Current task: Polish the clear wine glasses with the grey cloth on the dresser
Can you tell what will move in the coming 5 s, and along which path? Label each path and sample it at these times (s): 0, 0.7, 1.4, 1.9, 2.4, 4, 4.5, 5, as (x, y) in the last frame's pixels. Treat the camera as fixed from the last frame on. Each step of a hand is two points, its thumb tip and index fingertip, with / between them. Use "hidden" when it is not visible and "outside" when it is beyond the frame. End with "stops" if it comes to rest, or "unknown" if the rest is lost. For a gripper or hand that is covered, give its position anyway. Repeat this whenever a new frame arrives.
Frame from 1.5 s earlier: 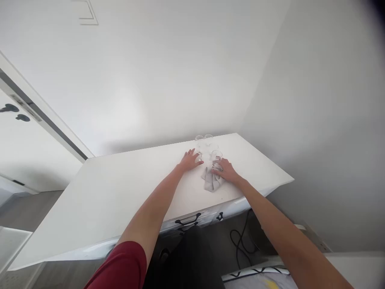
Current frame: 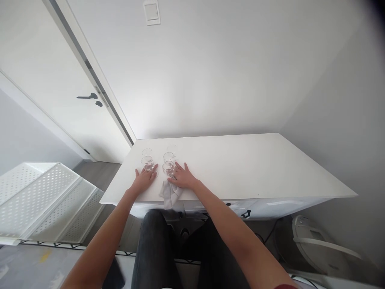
grey cloth: (171, 193) (179, 182) stops
clear wine glass: (169, 169) (156, 168) stops
clear wine glass: (168, 159) (154, 160) stops
clear wine glass: (171, 157) (160, 155) stops
clear wine glass: (148, 165) (140, 163) (140, 160) (140, 157) stops
clear wine glass: (147, 155) (138, 155) (137, 154) stops
left hand: (156, 173)/(157, 165) (146, 172)/(147, 166) (146, 171)/(147, 166) stops
right hand: (167, 180)/(167, 171) (182, 171)/(181, 167) outside unknown

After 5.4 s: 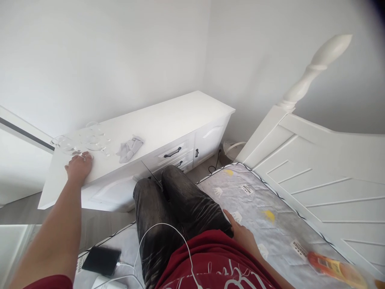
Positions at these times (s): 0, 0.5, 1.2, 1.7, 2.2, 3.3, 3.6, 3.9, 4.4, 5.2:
grey cloth: (131, 149) (131, 149) (131, 149) (134, 144) (140, 115) (139, 118) (138, 120) (140, 113) (141, 111) (133, 111)
clear wine glass: (97, 142) (97, 142) (97, 142) (97, 142) (93, 147) (134, 120) (137, 120) (136, 115) (134, 114) (131, 113)
clear wine glass: (66, 147) (71, 152) (68, 155) (64, 156) stops
clear wine glass: (62, 142) (65, 146) (60, 149) (56, 149) stops
left hand: (91, 155)/(88, 155) (89, 157)/(88, 155) (88, 160)/(79, 156) (79, 164)/(66, 162) (106, 149)/(98, 150) (137, 128)/(134, 121) (139, 127)/(136, 122) (139, 125)/(134, 120) (135, 121)/(132, 119) (134, 118)/(137, 125)
right hand: (224, 230)/(225, 211) (231, 232)/(220, 230) (150, 151)/(154, 153) (137, 127)/(140, 131) (147, 106)/(145, 107) (138, 112)/(137, 112) (137, 112)/(136, 106) (139, 108)/(137, 105) (147, 103)/(145, 106) (134, 112)/(132, 110)

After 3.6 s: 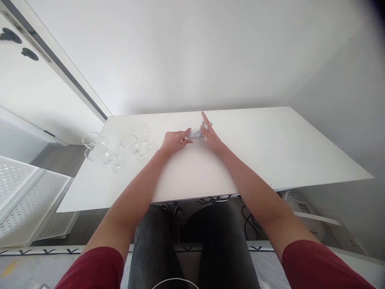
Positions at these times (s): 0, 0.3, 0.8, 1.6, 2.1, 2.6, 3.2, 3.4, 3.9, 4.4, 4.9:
grey cloth: (197, 132) (203, 125) (206, 120) (198, 122) (197, 125) (196, 128) (190, 137) (189, 137) (191, 134) (198, 129) (208, 126)
clear wine glass: (196, 132) (198, 126) (196, 123) (195, 127) (193, 128) (192, 131) (182, 125) (181, 125) (177, 122) (182, 127) (183, 124)
left hand: (192, 140)/(191, 130) (193, 138)/(190, 127) (191, 133)/(189, 126) (195, 132)/(193, 140) (193, 130)/(194, 140) unknown
right hand: (203, 125)/(202, 113) (208, 121)/(205, 112) (221, 114)/(214, 115) (202, 128)/(197, 120) unknown

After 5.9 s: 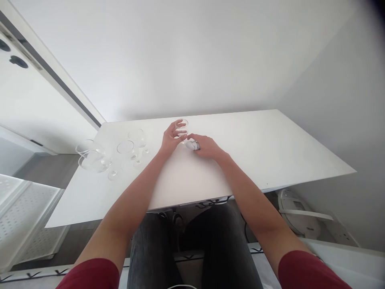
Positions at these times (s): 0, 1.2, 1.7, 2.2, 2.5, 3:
grey cloth: (193, 144) (277, 142) (339, 153) (342, 156) (342, 156) (347, 165)
clear wine glass: (182, 128) (232, 128) stops
left hand: (188, 136)/(182, 121) (191, 144)/(195, 141) (188, 148)/(192, 142) (188, 149)/(191, 142) (188, 148)/(191, 142) (187, 151)/(189, 145)
right hand: (196, 151)/(187, 140) (275, 146)/(279, 139) (332, 157)/(337, 159) (333, 160)/(337, 164) (333, 161)/(340, 166) (343, 170)/(348, 175)

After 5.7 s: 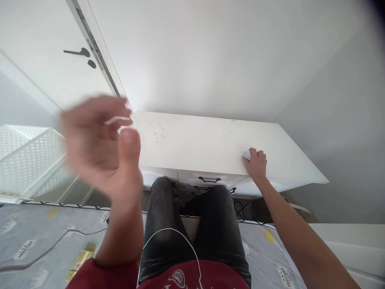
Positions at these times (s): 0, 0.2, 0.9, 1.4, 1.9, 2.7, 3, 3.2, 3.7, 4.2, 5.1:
grey cloth: (247, 155) (246, 154) (242, 153) (217, 150) (202, 130) (204, 119) (202, 122) (203, 124) (204, 122) (204, 122) (204, 119)
clear wine glass: (158, 134) (158, 134) (153, 129) (187, 123) (197, 122) (199, 123) (199, 125) (202, 124) (201, 124) (200, 125) (201, 122)
left hand: (135, 138)/(118, 119) (150, 143)/(147, 143) (162, 133)/(153, 132) (189, 126)/(187, 124) (198, 122)/(196, 124) (196, 128)/(195, 122) (198, 131)/(197, 124) (199, 130)/(197, 123) (199, 130)/(196, 123) (199, 131)/(195, 124) (198, 123)/(196, 130)
right hand: (246, 157)/(249, 150) (247, 157)/(248, 150) (243, 157)/(241, 155) (224, 138)/(222, 141) (208, 116)/(207, 121) (202, 121)/(204, 120) (203, 123)/(205, 113) (207, 119)/(208, 112) (207, 118)/(206, 114) (207, 118)/(203, 117) (208, 118)/(203, 116)

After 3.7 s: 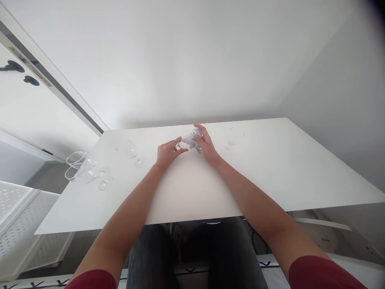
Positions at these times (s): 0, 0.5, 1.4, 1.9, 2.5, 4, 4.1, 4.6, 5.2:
grey cloth: (192, 140) (191, 139) (191, 136) (193, 129) (188, 136) (184, 153) (183, 154) (184, 153) (192, 143)
clear wine glass: (190, 140) (189, 142) (190, 139) (190, 139) (188, 141) (175, 140) (175, 140) (174, 139) (170, 137)
left hand: (188, 150)/(183, 140) (188, 150)/(182, 140) (183, 143)/(183, 151) (184, 146)/(180, 154) (186, 146)/(184, 154) (174, 139)/(176, 129) (173, 140)/(176, 129) (171, 141)/(171, 127) (169, 137)/(166, 125)
right hand: (195, 135)/(193, 127) (195, 134)/(189, 132) (196, 134)/(189, 131) (185, 144)/(188, 127) (200, 130)/(184, 138) (182, 144)/(181, 151) (181, 147)/(179, 151) (182, 144)/(180, 149) (187, 141)/(190, 144)

